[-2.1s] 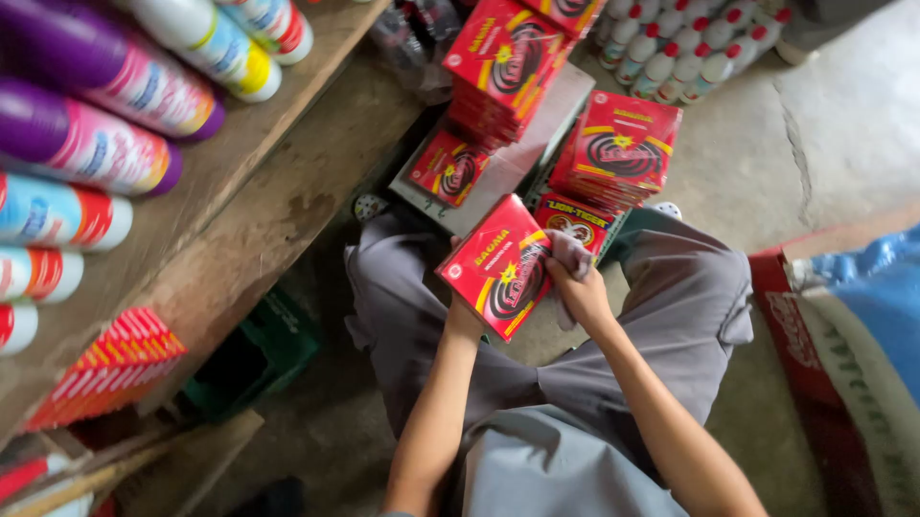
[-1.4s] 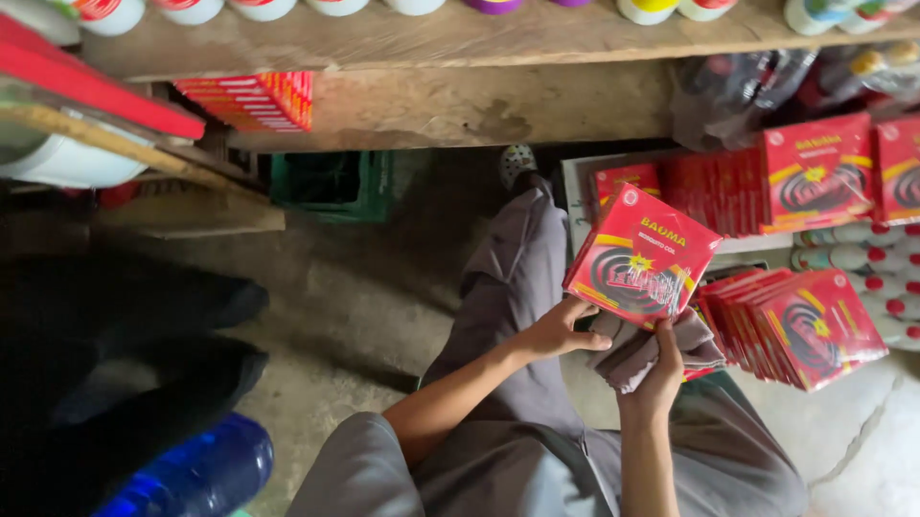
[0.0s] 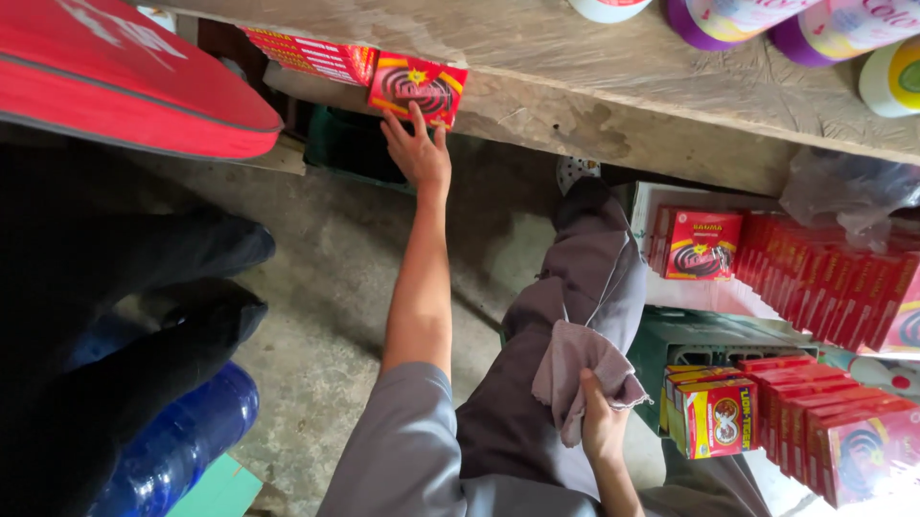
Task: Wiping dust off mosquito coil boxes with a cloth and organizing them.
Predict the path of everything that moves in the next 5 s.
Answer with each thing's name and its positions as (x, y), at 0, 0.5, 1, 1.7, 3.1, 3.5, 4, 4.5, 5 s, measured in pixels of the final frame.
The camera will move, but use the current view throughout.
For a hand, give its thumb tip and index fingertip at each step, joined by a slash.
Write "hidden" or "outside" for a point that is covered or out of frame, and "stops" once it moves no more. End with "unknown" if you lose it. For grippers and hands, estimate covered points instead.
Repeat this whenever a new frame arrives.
pale mauve cloth: (582, 373) (584, 369) (581, 369) (596, 367) (680, 503) (647, 495) (681, 505) outside (706, 494)
red Baoma mosquito coil box: (417, 90) (417, 70) (418, 70) (433, 97) stops
red Baoma mosquito coil box: (703, 246) (703, 246) (703, 246) (703, 246) (672, 238) (664, 241) (681, 324) (744, 512) (746, 450)
left hand: (443, 125)/(407, 97) (453, 98)/(428, 62) (451, 98)/(422, 67) (266, 325)/(283, 308) (630, 264)/(621, 264) (649, 254)/(627, 247) (642, 321)/(651, 314) (704, 422)/(741, 498) (682, 384)/(727, 437)
right hand: (589, 373)/(596, 361) (591, 369)/(595, 358) (589, 371)/(597, 355) (611, 368)/(609, 343) (699, 514)/(690, 495) (660, 506)/(646, 491) (692, 507)/(685, 490) outside/(761, 513) outside/(711, 480)

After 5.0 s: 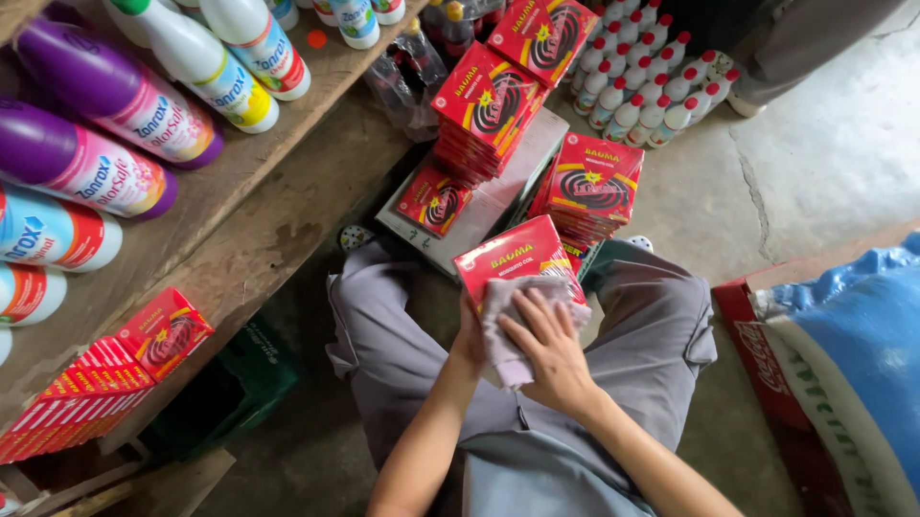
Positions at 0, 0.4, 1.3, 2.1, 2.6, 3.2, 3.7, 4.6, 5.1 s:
pale mauve cloth: (523, 319) (538, 255) (539, 262) (524, 231) (483, 237) (558, 284) (545, 319) (537, 280) (534, 264)
red Baoma mosquito coil box: (517, 269) (491, 284) (485, 264) (480, 264) (536, 275) (495, 261) (491, 273) (495, 290) (501, 304)
left hand: (462, 280)/(516, 271) (461, 268)/(504, 249) (455, 256)/(489, 236) (453, 248)/(494, 221) (459, 266)/(483, 239) (431, 242)/(484, 224) (452, 274)/(462, 263) (502, 278)/(530, 253) (497, 288)/(518, 261)
right hand: (526, 374)/(507, 313) (531, 307)/(527, 240) (531, 312)/(537, 245) (511, 276)/(518, 215) (467, 290)/(452, 225) (542, 266)/(533, 260) (543, 319)/(566, 285) (525, 325)/(530, 259) (528, 288)/(538, 235)

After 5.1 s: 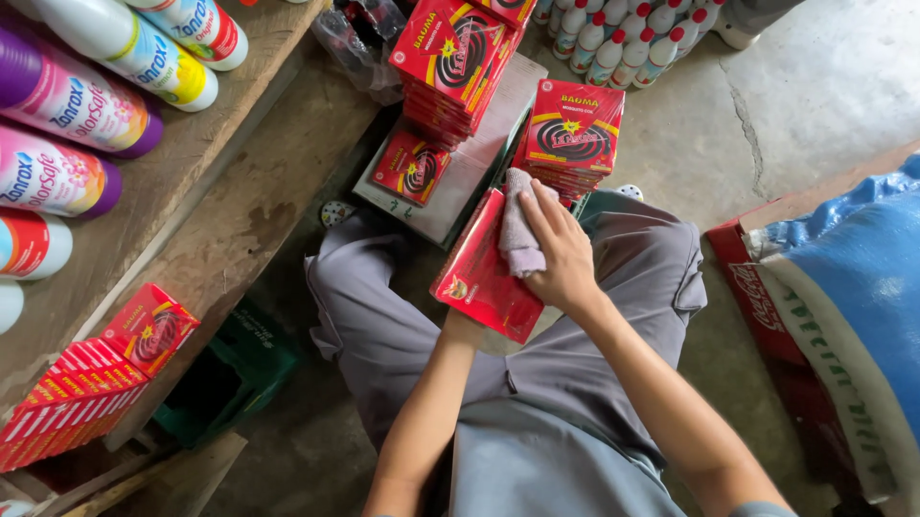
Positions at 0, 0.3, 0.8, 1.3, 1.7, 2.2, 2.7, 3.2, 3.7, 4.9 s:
pale mauve cloth: (522, 224) (477, 290) (479, 291) (498, 238) (510, 218) (557, 286) (555, 245) (504, 296) (525, 230) (546, 277)
red Baoma mosquito coil box: (492, 269) (531, 257) (548, 270) (521, 302) (519, 293) (497, 241) (485, 239) (475, 234) (473, 251) (484, 223)
left hand: (487, 253)/(506, 223) (467, 294)/(464, 256) (468, 303)/(451, 268) (471, 255)/(495, 223) (456, 244)/(520, 230) (434, 257)/(452, 254) (445, 231)/(461, 219) (459, 244)/(482, 235) (467, 259)/(485, 246) (456, 261)/(452, 243)
right hand: (517, 250)/(524, 192) (493, 335)/(448, 293) (474, 333)/(447, 285) (499, 262)/(483, 211) (508, 230)/(511, 189) (556, 250)/(534, 248) (542, 237)/(539, 221) (506, 313)/(506, 276) (510, 272)/(521, 208) (524, 253)/(513, 238)

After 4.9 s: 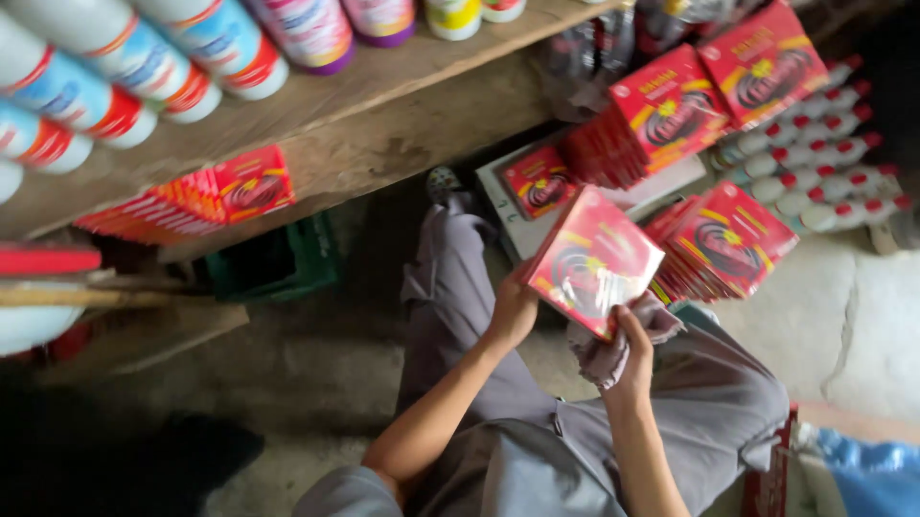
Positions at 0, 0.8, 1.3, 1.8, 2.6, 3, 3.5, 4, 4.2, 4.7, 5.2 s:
pale mauve cloth: (621, 342) (472, 370) (498, 356) (503, 352) (499, 351) (500, 349) (500, 345) (504, 345) (510, 351) (613, 352) (627, 374)
red Baoma mosquito coil box: (594, 263) (311, 220) (258, 195) (251, 196) (241, 187) (247, 188) (241, 198) (245, 200) (257, 209) (231, 179) (231, 179)
left hand: (546, 279)/(551, 262) (318, 244)/(320, 254) (292, 205)/(236, 214) (284, 202)/(268, 177) (285, 175)/(262, 173) (288, 184)/(264, 178) (285, 188)/(256, 178) (289, 192)/(264, 192) (333, 202)/(284, 190) (557, 210)/(550, 196) (683, 224)/(652, 213)
right hand: (617, 310)/(610, 291) (461, 372)/(459, 351) (492, 351)/(495, 337) (496, 348)/(499, 328) (496, 346)/(499, 328) (496, 344)/(499, 325) (497, 344)/(500, 321) (503, 337)/(503, 321) (512, 336)/(507, 332) (632, 341)/(601, 337) (650, 370)/(638, 358)

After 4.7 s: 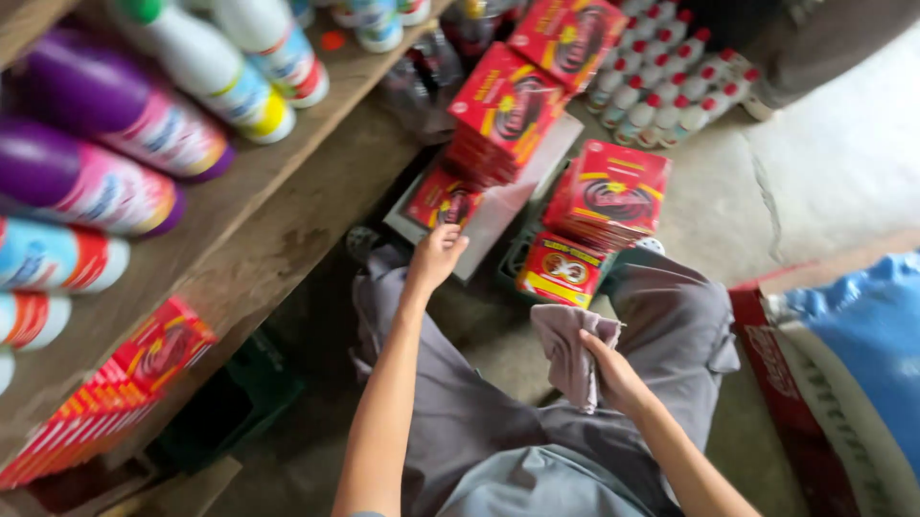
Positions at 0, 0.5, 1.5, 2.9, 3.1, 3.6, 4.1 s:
pale mauve cloth: (572, 349) (593, 365) (563, 371) (571, 351) (589, 370) (606, 331) (496, 358)
red Baoma mosquito coil box: (443, 201) (443, 201) (417, 215) (502, 319) (533, 341) (490, 364) (563, 360)
left hand: (464, 239)/(454, 228) (580, 201)/(551, 201) (432, 247)/(431, 260) (467, 368)/(479, 346) (486, 385)/(510, 362) (428, 344)/(480, 327) (466, 360)/(498, 318)
right hand: (583, 332)/(557, 338) (611, 352)/(597, 342) (571, 355)/(559, 354) (589, 327)/(562, 324) (579, 345)/(555, 326) (612, 332)/(611, 313) (489, 402)/(475, 340)

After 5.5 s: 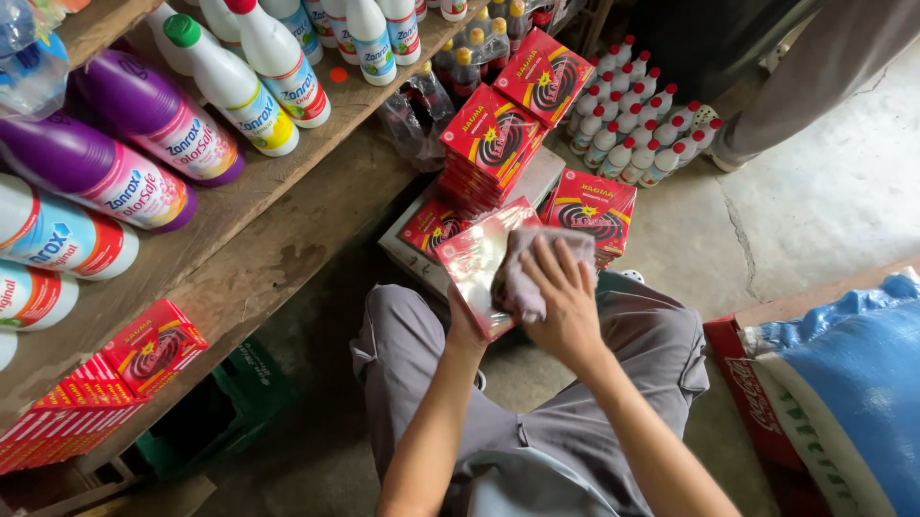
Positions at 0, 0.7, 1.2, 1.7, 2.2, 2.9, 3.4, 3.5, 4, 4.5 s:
pale mauve cloth: (540, 267) (542, 270) (539, 244) (584, 280) (576, 321) (542, 258) (506, 274) (532, 260) (481, 317) (551, 287)
red Baoma mosquito coil box: (489, 267) (505, 267) (524, 306) (517, 286) (532, 263) (487, 280) (529, 326) (499, 318) (541, 297) (480, 296)
left hand: (460, 261)/(504, 245) (474, 255)/(512, 244) (481, 277)/(521, 261) (462, 281)/(508, 266) (476, 261)/(505, 249) (481, 311)/(504, 282) (459, 317)/(469, 288) (455, 319)/(465, 289) (467, 325)/(489, 293) (458, 290)/(487, 266)
right hand: (526, 312)/(525, 255) (524, 316)/(534, 253) (514, 281)/(521, 222) (555, 282)/(563, 254) (571, 310)/(577, 283) (519, 301)/(545, 240) (502, 321)/(491, 261) (517, 297)/(528, 241) (484, 379)/(463, 306) (526, 292)/(538, 263)

